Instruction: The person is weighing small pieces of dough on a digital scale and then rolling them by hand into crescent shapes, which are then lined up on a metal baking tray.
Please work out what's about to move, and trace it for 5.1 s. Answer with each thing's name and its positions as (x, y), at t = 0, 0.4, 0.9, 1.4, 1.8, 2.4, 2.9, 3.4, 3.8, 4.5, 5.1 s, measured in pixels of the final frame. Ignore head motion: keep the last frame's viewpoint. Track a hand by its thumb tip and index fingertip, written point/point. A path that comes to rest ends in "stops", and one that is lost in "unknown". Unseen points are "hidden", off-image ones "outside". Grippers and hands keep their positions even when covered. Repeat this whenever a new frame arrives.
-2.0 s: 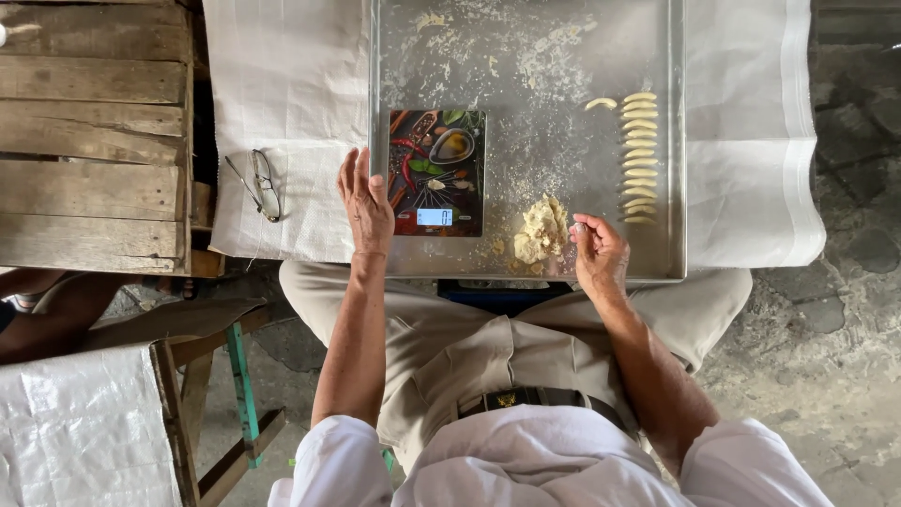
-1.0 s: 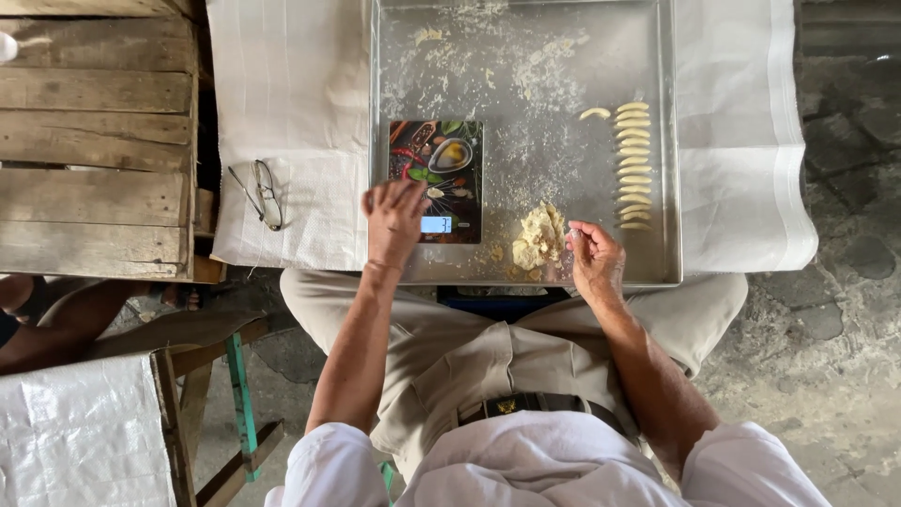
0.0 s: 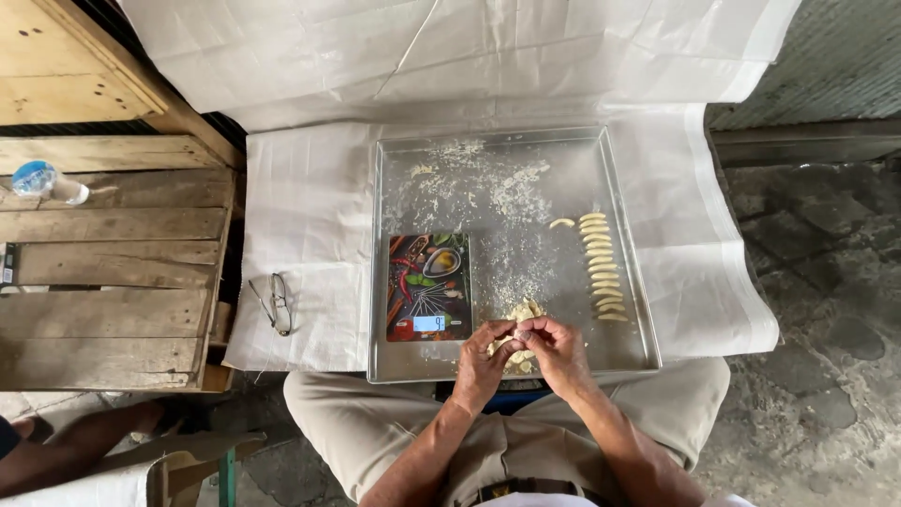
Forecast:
small piece of pale dough: (507, 338) (508, 326) (519, 336) (509, 338) (515, 330) (510, 339) (502, 336) (533, 335) (528, 350) (508, 340) (500, 339)
left hand: (521, 338)/(518, 323) (506, 325)/(515, 329) (519, 325)/(526, 341) (504, 329)/(514, 328) (514, 332)/(526, 328) (508, 328)/(517, 345) (507, 329)/(518, 338) (532, 344)/(525, 327) (521, 343)/(527, 356) (502, 339)/(511, 341) (498, 343)/(506, 332)
right hand: (516, 329)/(515, 325) (511, 325)/(510, 321) (522, 335)/(520, 334) (513, 339)/(510, 327) (523, 328)/(509, 323) (519, 341)/(511, 333) (517, 341)/(500, 329) (537, 335)/(531, 331) (526, 353)/(517, 336) (516, 341)/(509, 342) (506, 342)/(498, 346)

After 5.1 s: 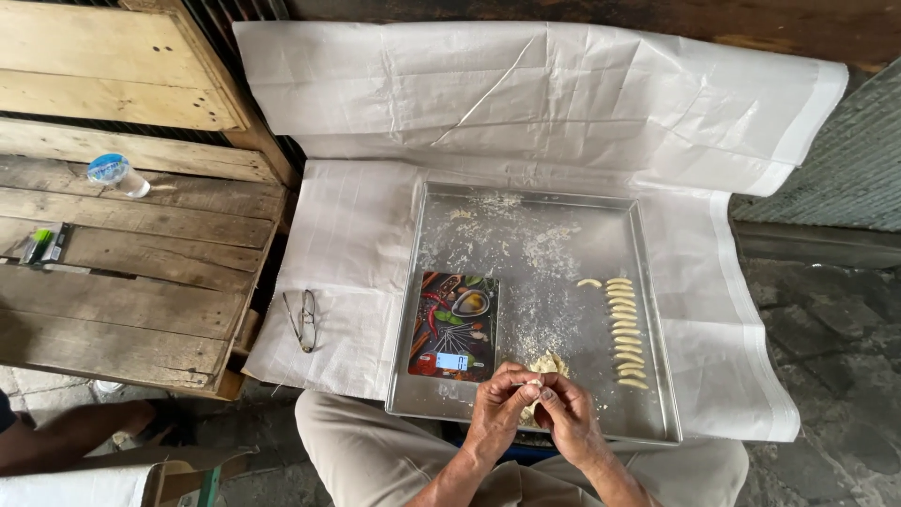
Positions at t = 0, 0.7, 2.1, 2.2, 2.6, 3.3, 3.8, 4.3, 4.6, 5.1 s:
small piece of pale dough: (538, 384) (541, 392) (548, 391) (551, 382) (536, 376) (545, 377) (549, 399) (540, 382) (543, 388) (534, 377)
left hand: (536, 388)/(543, 378) (540, 380)/(540, 391) (542, 383)/(539, 397) (544, 383)/(546, 388) (529, 373)/(535, 380) (548, 381)/(554, 382) (550, 393)/(552, 397) (539, 383)/(543, 389) (543, 388)/(544, 385) (530, 377)/(535, 380)
right hand: (538, 390)/(528, 393) (539, 395)/(534, 385) (546, 391)/(536, 381) (553, 383)/(544, 381) (537, 381)/(534, 387) (543, 386)/(542, 371) (549, 394)/(549, 388) (547, 389)/(540, 371) (545, 389)/(539, 381) (537, 379)/(531, 385)

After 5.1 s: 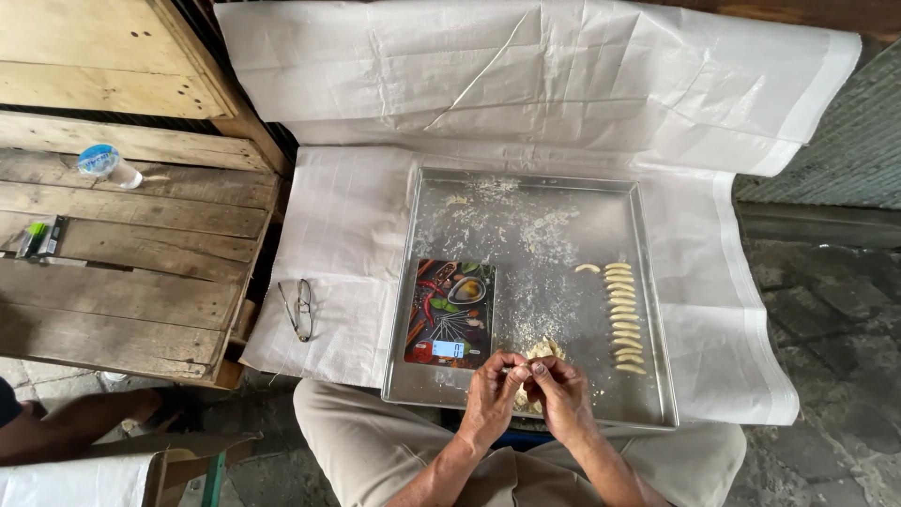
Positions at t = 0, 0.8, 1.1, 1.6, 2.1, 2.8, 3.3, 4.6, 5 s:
small piece of pale dough: (529, 366) (536, 372) (548, 373) (547, 371) (546, 365) (533, 363) (530, 374) (527, 365) (534, 370)
left hand: (524, 367)/(530, 370) (528, 364)/(534, 385) (542, 370)/(556, 385) (551, 375)/(548, 378) (546, 367)/(548, 376) (530, 367)/(529, 371) (530, 380)/(537, 359) (530, 368)/(537, 368) (528, 367)/(531, 378)
right hand: (533, 368)/(527, 374) (532, 378)/(530, 363) (550, 376)/(546, 371) (552, 376)/(546, 364) (552, 371)/(544, 358) (530, 369)/(526, 387) (530, 374)/(523, 370) (528, 372)/(533, 367) (533, 369)/(533, 363)

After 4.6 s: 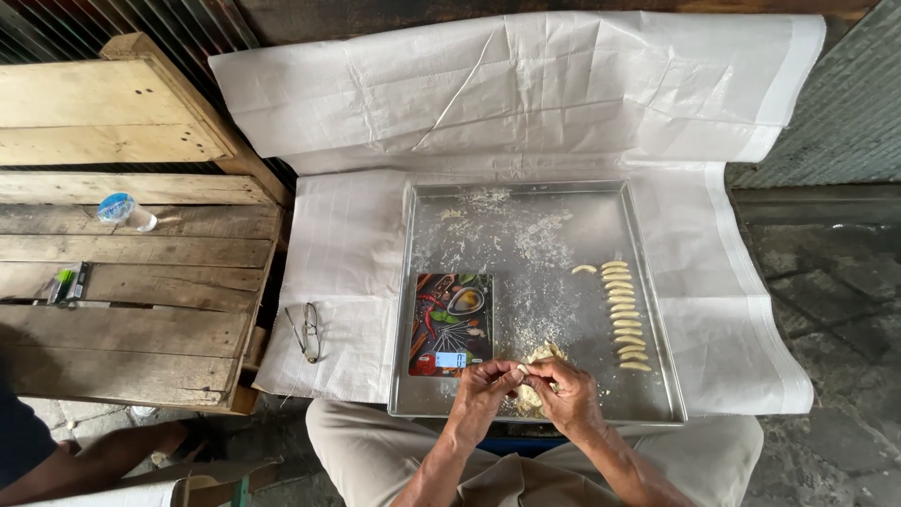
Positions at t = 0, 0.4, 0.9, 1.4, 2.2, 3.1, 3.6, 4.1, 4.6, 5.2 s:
small piece of pale dough: (522, 369) (529, 373) (527, 363) (541, 370) (546, 367) (534, 317) (536, 324) (539, 331) (538, 332) (535, 343)
left hand: (523, 371)/(531, 371) (520, 370)/(526, 381) (518, 371)/(525, 379) (539, 377)/(549, 363) (539, 378)/(541, 360) (529, 325)/(530, 316) (537, 332)/(536, 316) (532, 334)/(541, 331) (533, 334)/(533, 321) (532, 347)/(536, 337)
right hand: (525, 376)/(530, 370) (529, 372)/(529, 367) (534, 369)/(536, 353) (542, 375)/(535, 385) (547, 374)/(542, 370) (540, 320)/(536, 315) (535, 324)/(534, 321) (547, 332)/(544, 321) (548, 332)/(533, 339) (538, 340)/(530, 336)

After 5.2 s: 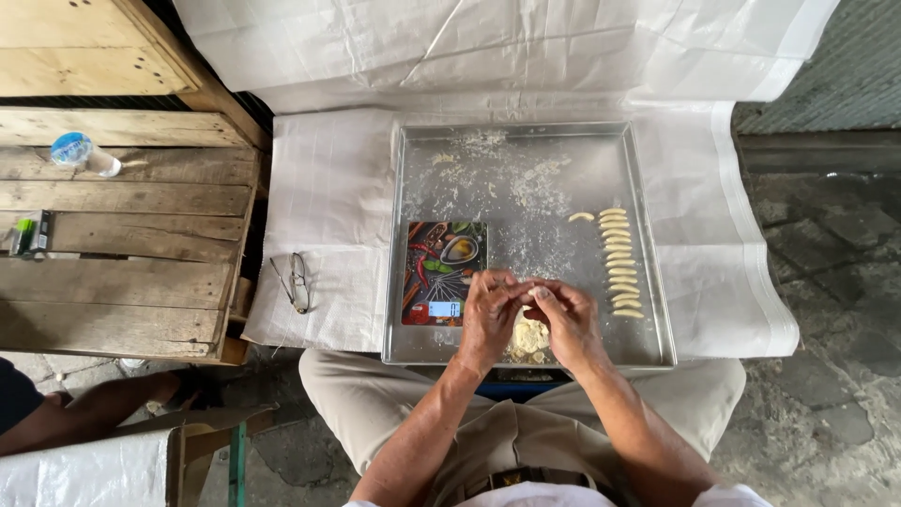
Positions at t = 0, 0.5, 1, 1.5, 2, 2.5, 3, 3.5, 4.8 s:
small piece of pale dough: (534, 292) (527, 308) (538, 330) (537, 323) (531, 319) (520, 322) (521, 327) (527, 335) (529, 326)
left hand: (531, 296)/(534, 286) (523, 309)/(533, 309) (529, 328)/(532, 337) (542, 329)/(546, 320) (524, 321)/(529, 317) (522, 323)/(522, 318) (518, 330)/(525, 316) (527, 344)/(539, 323) (521, 324)/(526, 329)
right hand: (536, 289)/(528, 285) (537, 308)/(538, 303) (541, 329)/(537, 325) (545, 322)/(537, 327) (531, 330)/(529, 313) (526, 321)/(521, 318) (525, 326)/(526, 317) (530, 335)/(528, 336) (534, 327)/(533, 318)

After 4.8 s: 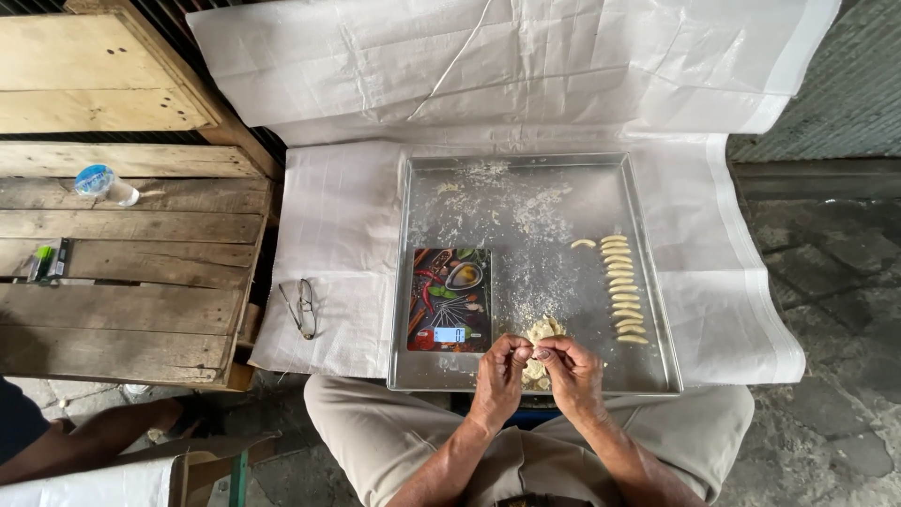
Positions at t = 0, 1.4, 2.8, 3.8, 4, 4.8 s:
small piece of pale dough: (535, 351) (547, 348) (531, 343) (534, 345) (542, 340) (528, 310)
left hand: (527, 348)/(533, 353) (545, 346)/(553, 349) (522, 346)/(531, 350) (528, 346)/(532, 343) (543, 345)/(543, 337) (532, 314)/(533, 305)
right hand: (541, 352)/(539, 342) (551, 350)/(545, 342) (534, 349)/(529, 341) (536, 353)/(532, 338) (549, 343)/(542, 339) (543, 310)/(547, 302)

